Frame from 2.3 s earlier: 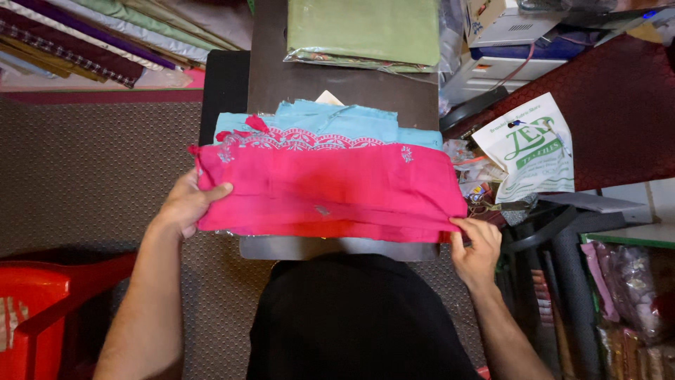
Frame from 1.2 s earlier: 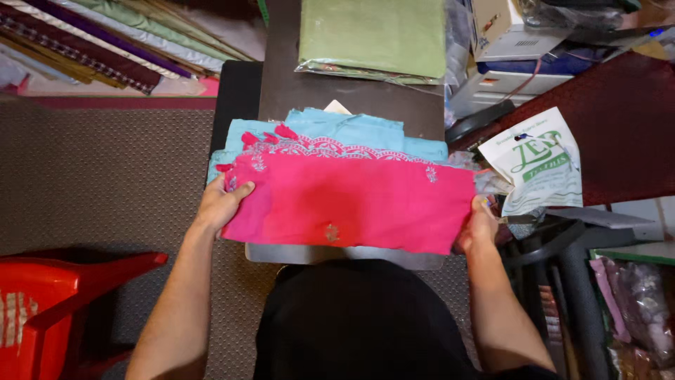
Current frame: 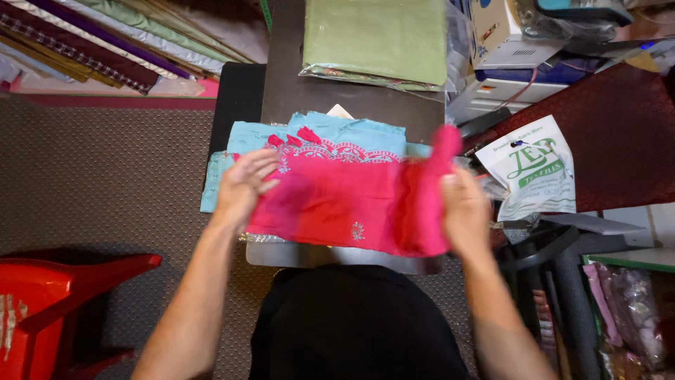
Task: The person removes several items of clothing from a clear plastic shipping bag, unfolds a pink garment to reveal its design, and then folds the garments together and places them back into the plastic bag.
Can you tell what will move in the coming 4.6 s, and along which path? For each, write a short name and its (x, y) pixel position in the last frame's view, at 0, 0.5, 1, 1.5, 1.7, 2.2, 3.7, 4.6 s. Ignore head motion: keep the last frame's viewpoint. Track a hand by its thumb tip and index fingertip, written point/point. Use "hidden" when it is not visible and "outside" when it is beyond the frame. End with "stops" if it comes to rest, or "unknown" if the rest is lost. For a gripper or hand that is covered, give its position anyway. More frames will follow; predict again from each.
pink embroidered scarf with tassels: (353, 201) (336, 197) (309, 192) (471, 192) (545, 197) (506, 224) (491, 211) (326, 182)
plain light blue fabric: (350, 133) (350, 133) (350, 133) (350, 133) (326, 187) (337, 184) (357, 188) (133, 193)
left hand: (262, 181)/(271, 150) (303, 184)/(294, 172) (259, 189)/(242, 175) (232, 201)/(239, 178) (284, 181)/(270, 157) (289, 121)/(286, 123) (320, 186)/(314, 186) (135, 172)/(113, 152)
right hand: (447, 179)/(446, 165) (383, 212)/(388, 192) (338, 196)/(352, 189) (513, 181)/(509, 170) (567, 188)/(569, 174) (559, 224)/(556, 207) (525, 200)/(528, 191) (393, 191)/(395, 176)

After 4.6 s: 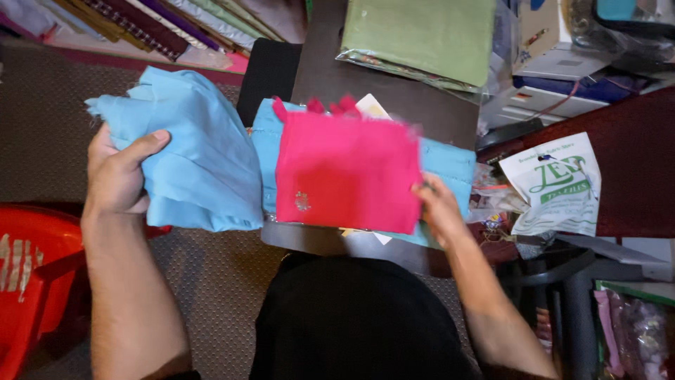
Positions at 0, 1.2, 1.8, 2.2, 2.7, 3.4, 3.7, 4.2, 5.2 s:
pink embroidered scarf with tassels: (348, 171) (293, 167) stops
plain light blue fabric: (190, 153) (371, 170) (364, 168) (358, 168) (354, 169) (377, 140) (374, 141) (372, 132) (369, 162)
left hand: (167, 136)/(147, 113) (404, 216)/(400, 205) (407, 194)/(391, 174) (366, 174)/(364, 182) (308, 133)/(289, 142) (249, 95)/(245, 82) (274, 101)/(259, 95) (282, 99)/(293, 105) (289, 225)/(286, 212)
right hand: (416, 189)/(419, 174) (427, 181)/(412, 177) (395, 189)/(379, 192) (383, 197)/(382, 186) (407, 174)/(420, 170) (504, 157)/(515, 141) (488, 159)/(496, 143) (438, 147)/(451, 116) (465, 218)/(462, 212)

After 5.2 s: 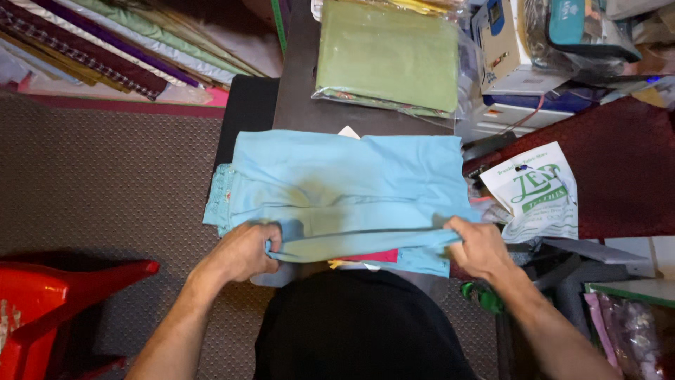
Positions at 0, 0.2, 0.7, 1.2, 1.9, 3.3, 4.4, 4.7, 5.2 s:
plain light blue fabric: (353, 195) (353, 204) (388, 184) (470, 132) (350, 312) (374, 227) (417, 223) (418, 227) (427, 204)
left hand: (279, 269)/(275, 255) (280, 271)/(285, 258) (298, 193)/(263, 156) (142, 191)/(81, 208) outside (315, 243)/(291, 212) (384, 224)/(361, 208) (388, 223)/(363, 207) (435, 221)/(419, 212)
right hand: (452, 241)/(448, 236) (437, 278)/(436, 257) (518, 180)/(513, 170) (288, 160)/(253, 134) outside/(513, 365) (405, 231)/(410, 207) (463, 239)/(465, 233) (466, 247)/(476, 244) (418, 271)/(436, 233)

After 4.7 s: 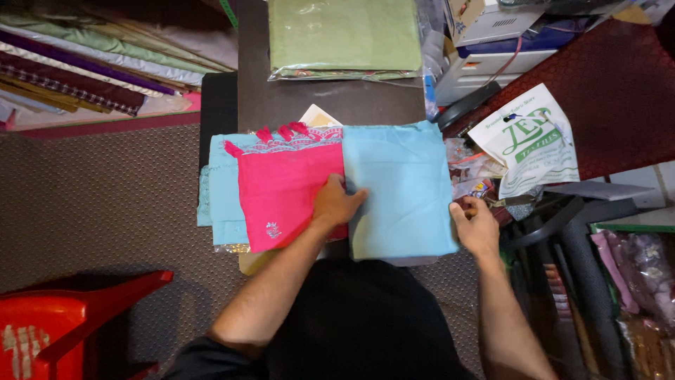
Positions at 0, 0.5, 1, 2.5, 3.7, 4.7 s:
plain light blue fabric: (401, 192) (396, 167) (301, 127) (283, 187) (282, 189) (309, 124)
light blue embroidered garment: (224, 192) (224, 192) (224, 192) (224, 192) (226, 197) (299, 183)
left hand: (366, 192)/(342, 182) (409, 181)/(396, 177) (337, 155)/(334, 137) (256, 197)/(247, 182) (160, 214)/(179, 214) (305, 265)/(308, 224)
right hand: (453, 205)/(465, 200) (399, 234)/(412, 193) (398, 164)/(380, 152) (346, 185)/(350, 180) (336, 206)/(343, 207) (397, 151)/(354, 155)

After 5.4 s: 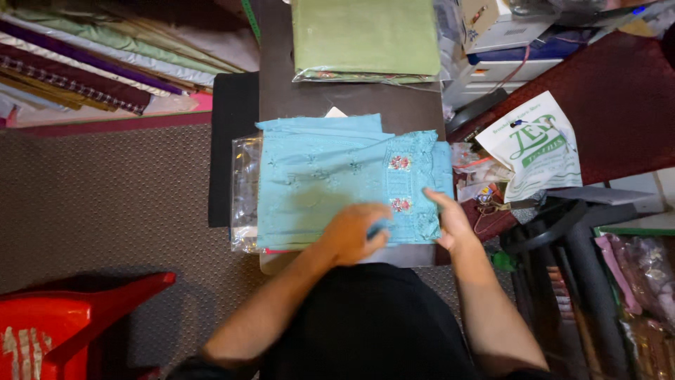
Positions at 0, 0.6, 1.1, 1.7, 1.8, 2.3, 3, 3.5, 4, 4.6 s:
light blue embroidered garment: (343, 188) (353, 189) (361, 190) (379, 192) (385, 192) (353, 179) (310, 190) (304, 205) (296, 209) (291, 215)
left hand: (386, 235)/(393, 217) (342, 138)/(338, 136) (400, 186)/(394, 149) (416, 213)/(408, 167) (415, 215)/(410, 169) (296, 128)/(323, 142) (243, 176)/(244, 175) (253, 220)/(232, 215) (289, 245)/(235, 246) (289, 233)/(257, 215)
right hand: (425, 190)/(422, 190) (435, 224)/(446, 205) (460, 218)/(440, 227) (503, 213)/(488, 202) (517, 208)/(507, 192) (338, 238)/(348, 215) (300, 241)/(291, 229) (310, 165)/(282, 155) (286, 153)/(270, 148) (293, 166)/(271, 165)

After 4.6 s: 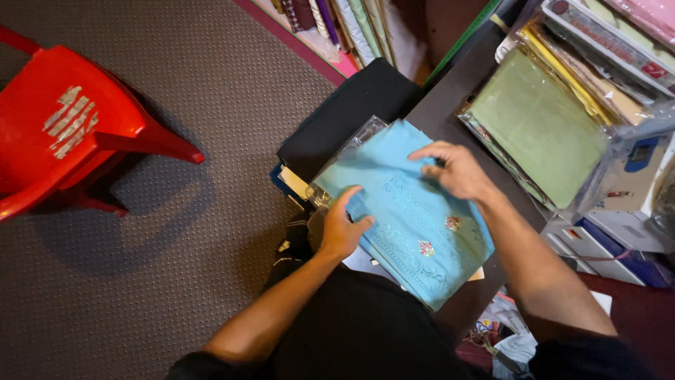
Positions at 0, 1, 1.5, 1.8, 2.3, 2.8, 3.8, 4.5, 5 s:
plain light blue fabric: (530, 194) (530, 194) (530, 194) (530, 194) (530, 194) (530, 194) (469, 153) (481, 154) (479, 153)
light blue embroidered garment: (406, 211) (427, 215) (416, 215) (416, 210) (408, 211) (416, 206) (440, 217) (452, 216) (451, 221)
clear plastic bag: (356, 142) (356, 142) (356, 142) (356, 142) (356, 142) (356, 142) (359, 184) (368, 179) (377, 232)
left hand: (374, 219)/(361, 185) (414, 233)/(404, 223) (362, 206)/(357, 208) (355, 204)/(350, 208) (358, 190)/(350, 194) (376, 175)/(366, 169) (381, 225)/(370, 220) (406, 202)/(384, 194) (412, 201)/(383, 180)
right hand: (422, 176)/(410, 161) (453, 168)/(447, 158) (422, 148)/(421, 140) (416, 144)/(416, 136) (398, 134)/(400, 125) (415, 161)/(440, 140) (413, 222)/(459, 210) (392, 276)/(406, 227) (431, 275)/(458, 289)

